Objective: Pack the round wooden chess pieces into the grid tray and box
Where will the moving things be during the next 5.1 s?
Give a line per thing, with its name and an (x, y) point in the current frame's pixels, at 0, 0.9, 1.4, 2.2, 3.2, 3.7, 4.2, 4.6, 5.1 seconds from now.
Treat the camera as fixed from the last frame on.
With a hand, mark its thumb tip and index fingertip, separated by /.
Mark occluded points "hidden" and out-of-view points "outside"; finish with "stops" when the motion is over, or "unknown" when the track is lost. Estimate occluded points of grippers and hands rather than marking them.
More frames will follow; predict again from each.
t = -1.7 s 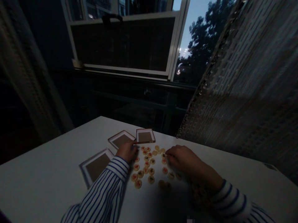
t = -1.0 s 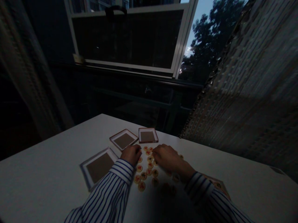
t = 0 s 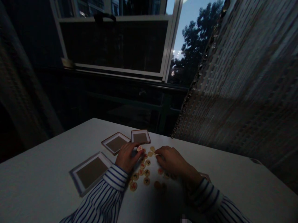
round wooden chess piece with red character: (139, 149) (165, 159) (180, 165) (191, 172) (192, 173) (191, 173) (191, 173) (192, 172) (200, 167)
left hand: (142, 150)/(140, 145) (167, 164)/(166, 155) (182, 169)/(181, 160) (190, 176)/(191, 168) (194, 176)/(192, 172) (189, 172)/(190, 170) (189, 172)/(189, 170) (189, 172)/(189, 171) (189, 177)/(187, 172)
right hand: (158, 156)/(155, 153) (186, 166)/(181, 160) (195, 166)/(189, 161) (195, 171)/(190, 170) (198, 175)/(193, 173) (195, 177)/(190, 171) (194, 176)/(189, 171) (196, 175)/(191, 170) (204, 172)/(199, 164)

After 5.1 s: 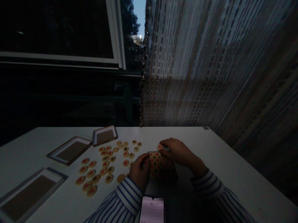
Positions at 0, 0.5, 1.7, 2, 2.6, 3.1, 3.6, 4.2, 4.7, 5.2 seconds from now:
round wooden chess piece with red character: (160, 147) (164, 150) (163, 153) stops
right hand: (162, 150)/(160, 145) (165, 152)/(164, 150) (164, 154)/(165, 154) (165, 154)/(166, 154) (165, 154)/(164, 154) (165, 154)/(164, 155) (165, 154)/(164, 155) (165, 154)/(164, 155) (166, 154)/(165, 154) (170, 137)/(167, 134)

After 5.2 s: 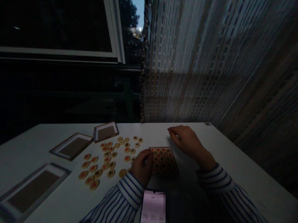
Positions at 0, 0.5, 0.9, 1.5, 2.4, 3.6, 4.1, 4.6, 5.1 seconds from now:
left hand: (151, 156)/(153, 153) (155, 160)/(157, 157) (158, 165)/(160, 165) (142, 162)/(145, 162) (64, 149)/(66, 147) (91, 149)/(94, 145) (100, 152)/(103, 147) stops
right hand: (171, 133)/(168, 130) (171, 133)/(167, 130) (170, 134)/(166, 132) (168, 135)/(163, 132) (158, 144)/(155, 141) (110, 139)/(109, 138) (110, 149)/(110, 147) stops

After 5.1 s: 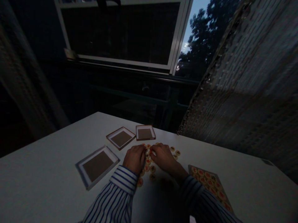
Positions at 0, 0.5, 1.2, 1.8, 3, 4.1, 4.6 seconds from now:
round wooden chess piece with red character: (149, 152) (149, 147) (148, 148) (152, 151) (171, 163) (191, 170) (197, 171)
left hand: (145, 152)/(146, 149) (143, 147)/(145, 145) (146, 146)/(147, 145) (151, 149)/(151, 146) (173, 164)/(172, 160) (194, 171)/(193, 167) (201, 177)/(200, 174)
right hand: (151, 152)/(151, 150) (149, 149)/(148, 145) (149, 150)/(147, 146) (163, 152)/(157, 147) (191, 165)/(184, 159) (209, 161)/(200, 154) (213, 177)/(204, 171)

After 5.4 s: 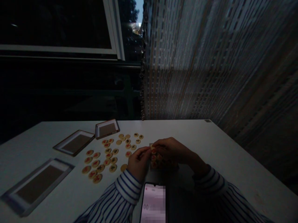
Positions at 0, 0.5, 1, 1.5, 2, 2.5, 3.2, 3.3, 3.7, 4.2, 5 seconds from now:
round wooden chess piece with red character: (153, 149) (152, 148) (152, 148) (153, 149) (154, 149) (158, 145) (167, 141) (168, 141) (169, 142) (170, 144) (170, 146)
left hand: (151, 151)/(151, 149) (152, 151)/(151, 149) (151, 149)/(150, 147) (152, 150)/(152, 148) (152, 151)/(152, 148) (151, 154)/(152, 151) (151, 157)/(154, 152) stops
right hand: (156, 149)/(152, 148) (156, 148)/(151, 145) (154, 151)/(150, 147) (154, 153)/(151, 146) (155, 152)/(152, 147) (161, 148)/(157, 143) (169, 144)/(167, 140) (169, 143)/(167, 141) (170, 145)/(169, 143) (171, 146)/(170, 143) (171, 146)/(170, 145)

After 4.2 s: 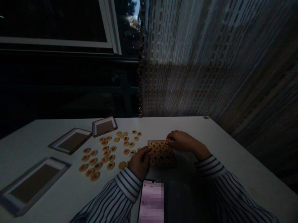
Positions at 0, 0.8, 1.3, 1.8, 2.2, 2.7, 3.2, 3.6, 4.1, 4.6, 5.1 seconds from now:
right hand: (169, 143)/(168, 140) (169, 143)/(168, 142) (169, 143)/(167, 142) (170, 143)/(167, 142) (170, 143)/(167, 143) (171, 143)/(167, 141) (172, 147)/(167, 147) (173, 147)/(167, 147) (172, 147)/(167, 146) (177, 150)/(173, 148) (174, 155)/(171, 153)

